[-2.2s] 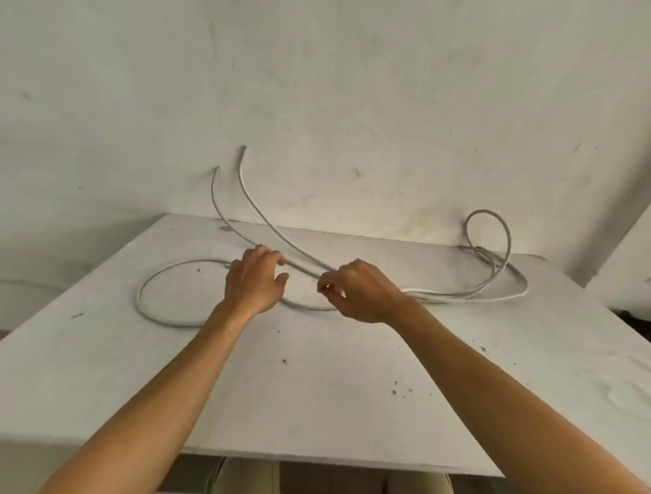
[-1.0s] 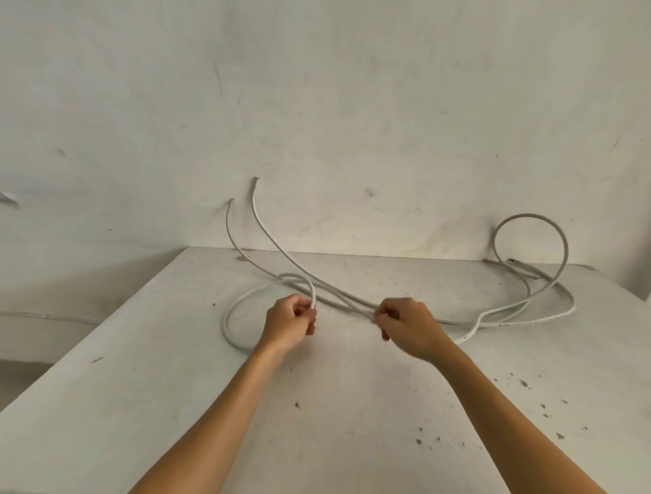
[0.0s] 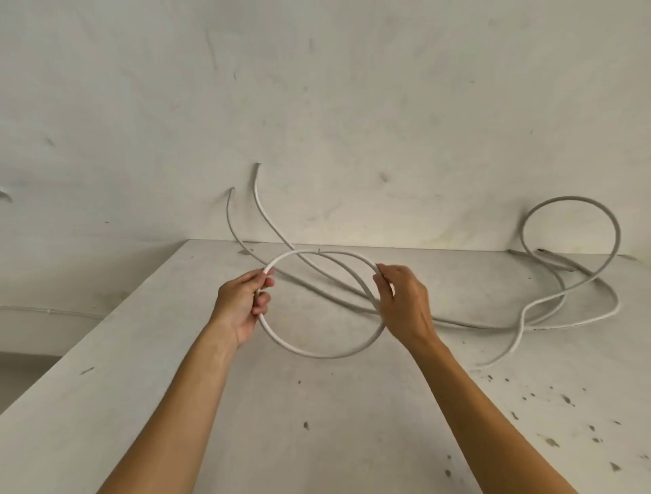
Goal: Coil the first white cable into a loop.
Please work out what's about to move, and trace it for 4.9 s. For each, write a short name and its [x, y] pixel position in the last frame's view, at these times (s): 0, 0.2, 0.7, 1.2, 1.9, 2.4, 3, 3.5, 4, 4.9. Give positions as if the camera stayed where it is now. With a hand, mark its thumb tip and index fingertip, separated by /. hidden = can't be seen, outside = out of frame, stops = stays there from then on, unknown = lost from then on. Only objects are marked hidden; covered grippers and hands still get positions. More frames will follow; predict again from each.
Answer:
long white cable: [351, 295] [382, 282] [388, 270] [344, 219] [402, 261] [374, 238] [337, 227] [344, 245] [392, 239] [351, 228]
left hand: [265, 281]/[275, 276] [318, 249]/[330, 251] [350, 232]/[355, 246] [270, 210]/[280, 216] [373, 238]/[376, 256] [325, 229]/[336, 233] [270, 214]/[283, 230] [305, 203]/[319, 225] [359, 210]/[368, 235] [300, 204]/[312, 222]
right hand: [383, 276]/[375, 276] [389, 259]/[379, 245] [401, 241]/[409, 223] [421, 254]/[419, 266] [402, 246]/[423, 239] [420, 246]/[413, 261] [436, 256]/[442, 265] [391, 279]/[380, 281] [417, 229]/[427, 215] [388, 267]/[407, 217]

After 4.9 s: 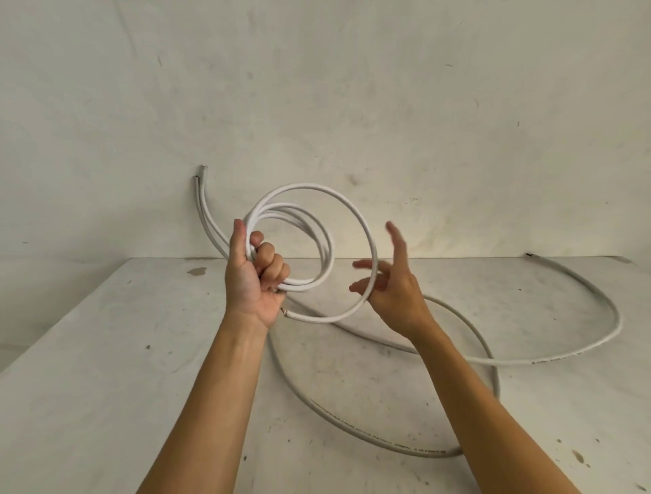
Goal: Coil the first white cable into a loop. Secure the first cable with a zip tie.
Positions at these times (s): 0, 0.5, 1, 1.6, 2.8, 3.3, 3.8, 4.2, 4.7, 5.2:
long white cable: [305, 253] [309, 261] [315, 264] [387, 349] outside outside outside outside outside outside
white zip tie: hidden hidden hidden hidden outside outside outside [634, 440] [608, 453] [623, 430]
left hand: [242, 222]/[257, 246] [273, 231]/[288, 250] [287, 223]/[293, 246] [381, 266]/[399, 298] outside [639, 432]/outside [575, 405]/[578, 399] [557, 405]/[583, 413] [587, 437]/[610, 444] [591, 423]/[592, 407]
right hand: [359, 290]/[379, 230] [357, 266]/[371, 288] [325, 273]/[337, 288] [395, 270]/[377, 259] outside outside outside [632, 461]/[635, 466] [627, 470]/[615, 457] [638, 461]/[637, 453]

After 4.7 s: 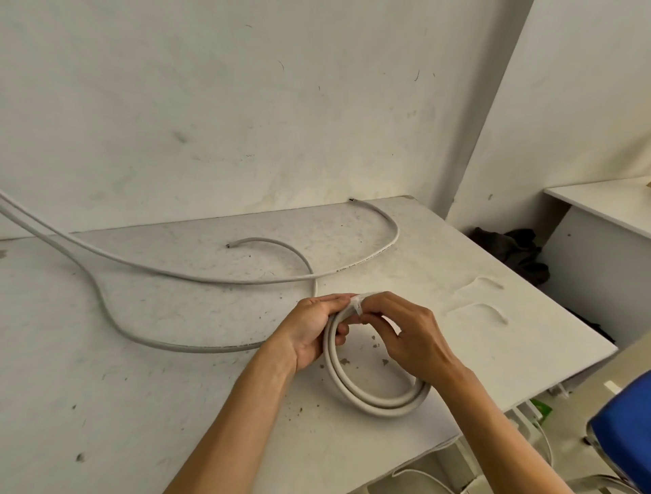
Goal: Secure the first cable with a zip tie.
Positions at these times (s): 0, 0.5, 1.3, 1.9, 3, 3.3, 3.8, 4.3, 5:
long white cable: [374, 356] [382, 355] [377, 363] [376, 366] [373, 366] [375, 367] [378, 366] [376, 369] [372, 384]
white zip tie: [357, 306] [368, 291] [357, 299] [359, 301] [356, 311] [357, 315] [350, 315] [351, 303] [343, 319]
left hand: [351, 302]/[364, 303] [353, 293]/[354, 283] [348, 295]/[350, 283] [343, 300]/[350, 290] [350, 302]/[355, 295] [351, 304]/[356, 298] [342, 304]/[351, 304] [347, 306]/[354, 304] [345, 321]/[342, 312]
right hand: [365, 312]/[360, 306] [376, 307]/[373, 301] [361, 305]/[363, 308] [365, 304]/[366, 306] [359, 300]/[351, 293] [364, 299]/[361, 296] [434, 257]/[431, 254] [353, 303]/[355, 304] [366, 324]/[369, 315]

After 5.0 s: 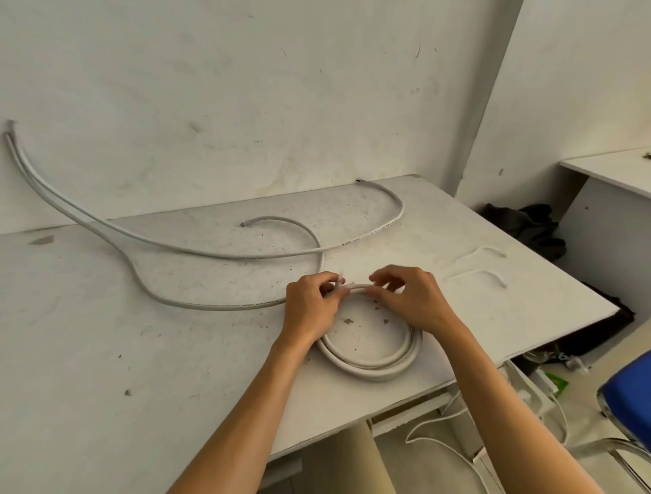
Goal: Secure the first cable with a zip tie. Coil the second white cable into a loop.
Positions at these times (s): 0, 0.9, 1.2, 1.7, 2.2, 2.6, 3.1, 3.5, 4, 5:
long white cable: [368, 332] [366, 319] stops
short white cable: [229, 256] [253, 255] [229, 235] [243, 49] [135, 62] [121, 125] [109, 159] [75, 133] [109, 175] [202, 307]
left hand: [348, 286]/[345, 278] [284, 258]/[284, 242] [278, 217]/[279, 231] [209, 65]/[227, 98] outside outside/[39, 78] [5, 127]/[38, 122] outside outside [152, 263]/[168, 253]
right hand: [367, 288]/[370, 280] [354, 246]/[349, 242] [355, 201]/[352, 194] [403, 134]/[395, 133] [295, 121]/[282, 85] [219, 144]/[215, 118] [176, 171]/[180, 154] [220, 232]/[232, 240] [264, 211]/[253, 212] [261, 204]/[250, 181]

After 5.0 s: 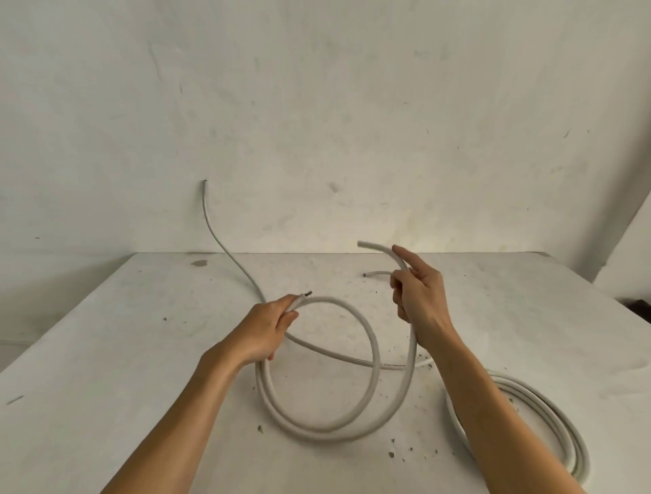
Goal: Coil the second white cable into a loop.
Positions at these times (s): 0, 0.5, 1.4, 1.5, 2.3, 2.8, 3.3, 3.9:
short white cable: [336, 362] [335, 370] [306, 318] [309, 315] [334, 326] [335, 336] [362, 348] [370, 398]
left hand: [294, 306]/[305, 299] [300, 317]/[309, 298] [226, 322]/[234, 319] [235, 317]/[245, 319] [289, 307]/[282, 269] [294, 305]/[281, 267] [334, 290]/[340, 274] [353, 327]/[344, 331]
right hand: [400, 270]/[391, 247] [359, 279]/[350, 279] [417, 303]/[404, 304] [404, 309]/[394, 300] [385, 279]/[370, 267] [347, 298]/[345, 276] [367, 301]/[368, 275] [364, 321]/[371, 316]

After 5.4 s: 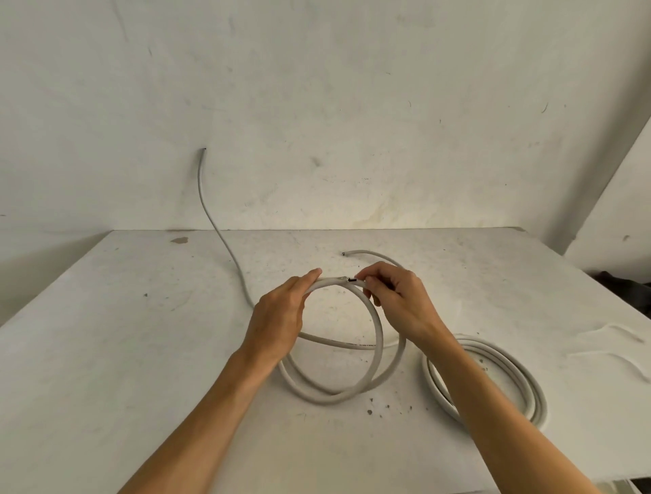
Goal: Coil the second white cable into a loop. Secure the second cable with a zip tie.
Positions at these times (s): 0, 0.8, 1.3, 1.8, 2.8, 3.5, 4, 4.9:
short white cable: [339, 339] [409, 354] [548, 401] [539, 398] [307, 379] [309, 397] [311, 405] [307, 438]
white zip tie: [612, 354] [612, 354] [612, 354] [609, 357] [329, 334] [308, 330] [301, 362] [296, 406]
left hand: [300, 294]/[316, 264] [401, 291]/[403, 271] [534, 327]/[544, 316] [521, 325]/[533, 316] [275, 321]/[281, 309] [277, 330]/[281, 317] [280, 339]/[285, 330] [267, 363]/[271, 351]
right hand: [373, 276]/[357, 279] [434, 289]/[430, 278] [584, 337]/[573, 325] [648, 378]/[633, 372] [335, 335]/[328, 337] [307, 336]/[301, 337] [302, 363]/[296, 362] [297, 412]/[289, 409]

